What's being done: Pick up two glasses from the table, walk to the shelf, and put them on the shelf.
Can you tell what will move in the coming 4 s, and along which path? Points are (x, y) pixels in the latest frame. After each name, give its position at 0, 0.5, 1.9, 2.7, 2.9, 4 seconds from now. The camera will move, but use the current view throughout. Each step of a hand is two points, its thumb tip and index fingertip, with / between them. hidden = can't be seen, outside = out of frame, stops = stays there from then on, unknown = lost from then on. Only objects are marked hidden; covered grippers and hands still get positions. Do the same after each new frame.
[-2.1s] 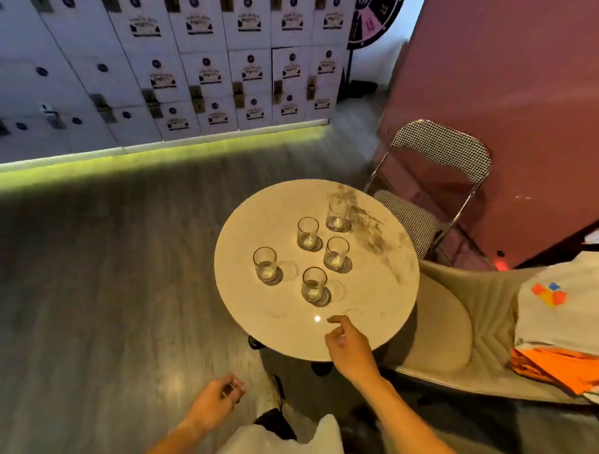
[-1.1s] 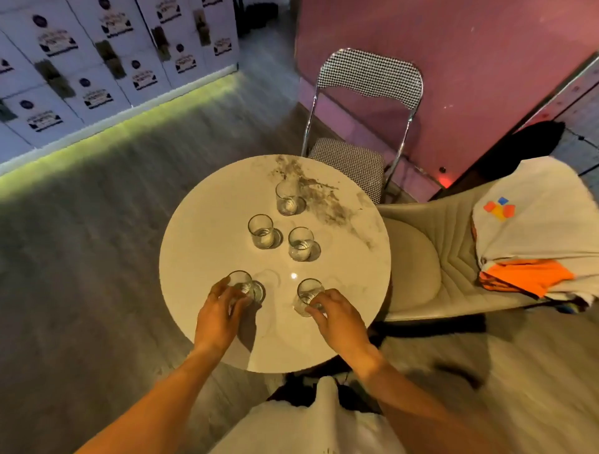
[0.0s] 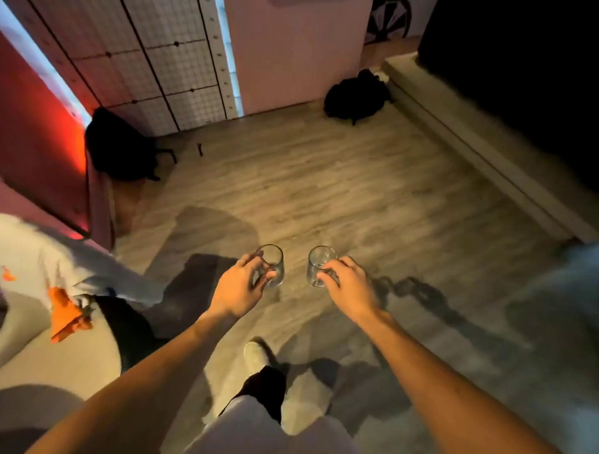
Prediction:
clear drinking glass: (271, 265) (320, 125) outside outside outside outside
clear drinking glass: (321, 266) (352, 119) outside outside outside outside
left hand: (276, 268)/(269, 265) (322, 128)/(317, 133) outside outside outside outside
right hand: (322, 267)/(325, 267) (350, 124)/(353, 128) outside outside outside outside

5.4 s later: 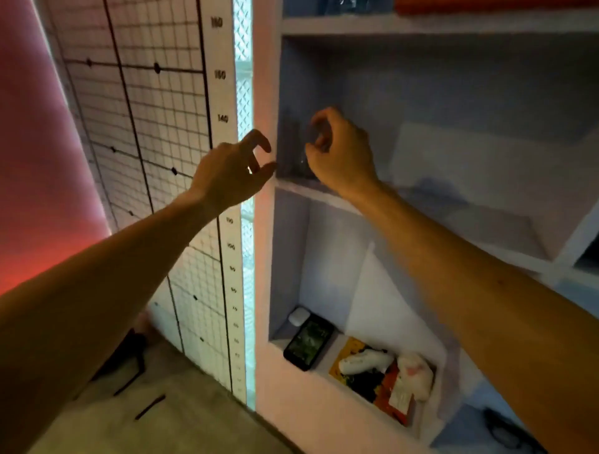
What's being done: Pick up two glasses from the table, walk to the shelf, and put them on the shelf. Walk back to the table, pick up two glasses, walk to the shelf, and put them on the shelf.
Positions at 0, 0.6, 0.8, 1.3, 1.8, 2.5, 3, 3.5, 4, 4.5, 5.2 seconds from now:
left hand: (269, 172)/(262, 156) outside outside outside unknown
right hand: (303, 153)/(304, 135) outside outside outside unknown

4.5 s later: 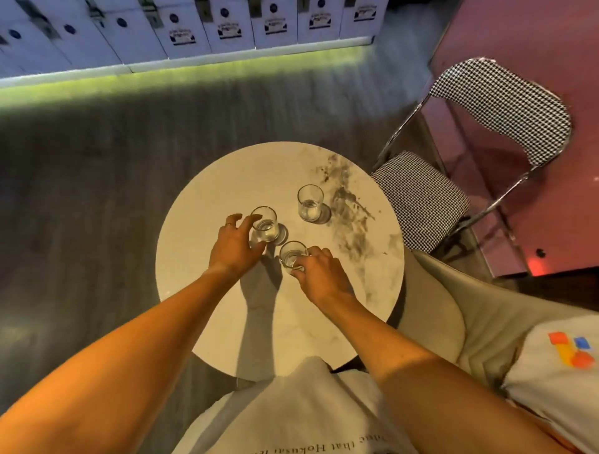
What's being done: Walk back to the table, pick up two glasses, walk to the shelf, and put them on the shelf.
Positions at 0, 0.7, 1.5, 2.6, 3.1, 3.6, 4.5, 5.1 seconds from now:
clear drinking glass: (265, 225) (304, 241) outside hidden hidden hidden hidden hidden
clear drinking glass: (294, 256) (349, 275) outside hidden hidden hidden hidden hidden
left hand: (264, 241)/(258, 219) (309, 252)/(302, 249) outside unknown
right hand: (295, 267)/(297, 259) (353, 284)/(357, 283) unknown

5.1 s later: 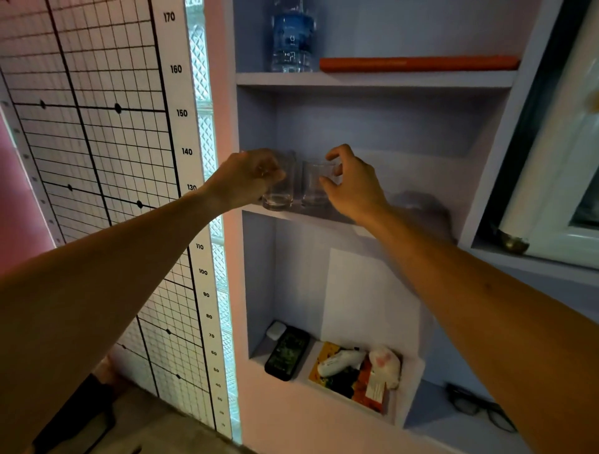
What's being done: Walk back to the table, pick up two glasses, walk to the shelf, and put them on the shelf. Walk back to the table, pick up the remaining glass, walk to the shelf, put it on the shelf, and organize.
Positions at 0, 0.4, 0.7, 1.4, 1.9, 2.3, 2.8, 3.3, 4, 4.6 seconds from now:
clear drinking glass: (279, 182) (277, 181) (272, 182) (287, 181) (294, 175) hidden hidden hidden hidden hidden
clear drinking glass: (318, 185) (310, 181) (305, 176) (309, 177) (311, 174) hidden hidden hidden hidden hidden
left hand: (282, 172)/(281, 172) (278, 174)/(275, 175) (279, 172)/(270, 160) (297, 184)/(285, 173) (294, 190)/(289, 188) (240, 239)/(231, 237) outside unknown
right hand: (320, 178)/(329, 159) (318, 184)/(313, 172) (311, 192)/(305, 172) (308, 174)/(311, 179) (307, 184)/(307, 181) (275, 227)/(274, 221) outside outside unknown

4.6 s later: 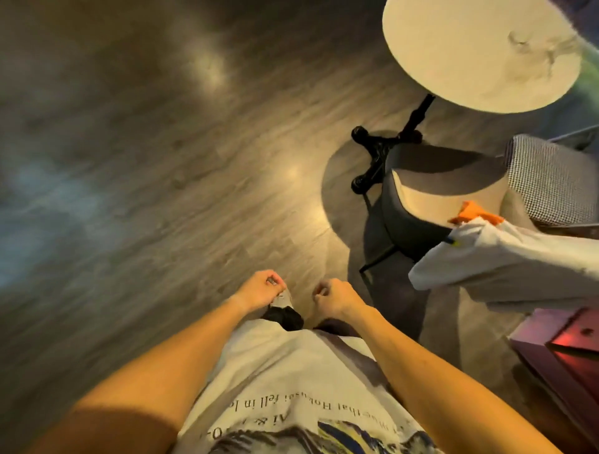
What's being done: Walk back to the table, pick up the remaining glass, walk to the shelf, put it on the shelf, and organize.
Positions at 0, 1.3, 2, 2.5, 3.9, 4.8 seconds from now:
clear drinking glass: (526, 36) (526, 36) (531, 31) (526, 64) outside hidden
left hand: (282, 281)/(283, 284) (486, 21)/(485, 25) (517, 22)/(527, 27) (496, 53)/(535, 56) outside unknown
right hand: (316, 291)/(314, 293) (502, 22)/(508, 22) (534, 15)/(533, 24) (533, 35)/(530, 48) outside unknown

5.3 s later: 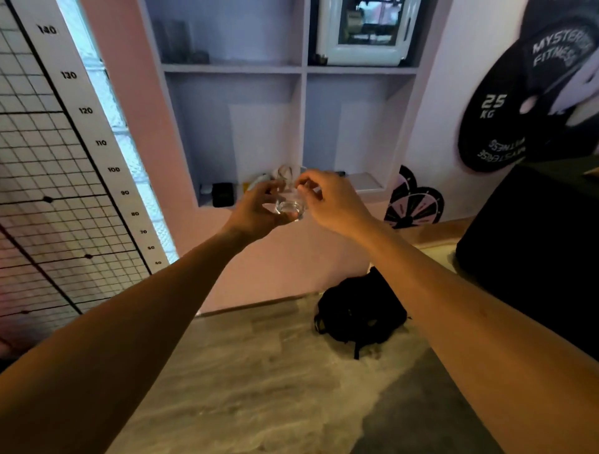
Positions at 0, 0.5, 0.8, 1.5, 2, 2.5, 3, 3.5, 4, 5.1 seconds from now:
clear drinking glass: (197, 44) (197, 44) (197, 44) (197, 44) (197, 44) (197, 44) (197, 44) (197, 44) (218, 38) (220, 33)
clear drinking glass: (290, 193) (266, 84) (244, 38) (222, 39) (219, 38) (201, 38) (233, 38) (245, 41) (237, 39) (258, 42)
left hand: (297, 218)/(283, 187) (273, 102)/(255, 80) (254, 57)/(236, 37) (232, 53)/(221, 49) (237, 54)/(227, 44) (199, 47)/(196, 46) (236, 48)/(227, 48) (248, 51)/(241, 46) (228, 51)/(224, 46) (263, 49)/(252, 43)
right hand: (299, 187)/(294, 182) (276, 76)/(271, 76) (254, 30)/(250, 30) (228, 34)/(226, 23) (234, 38)/(224, 29) (203, 31)/(195, 23) (238, 28)/(236, 29) (255, 41)/(252, 25) (243, 29)/(239, 17) (265, 30)/(262, 32)

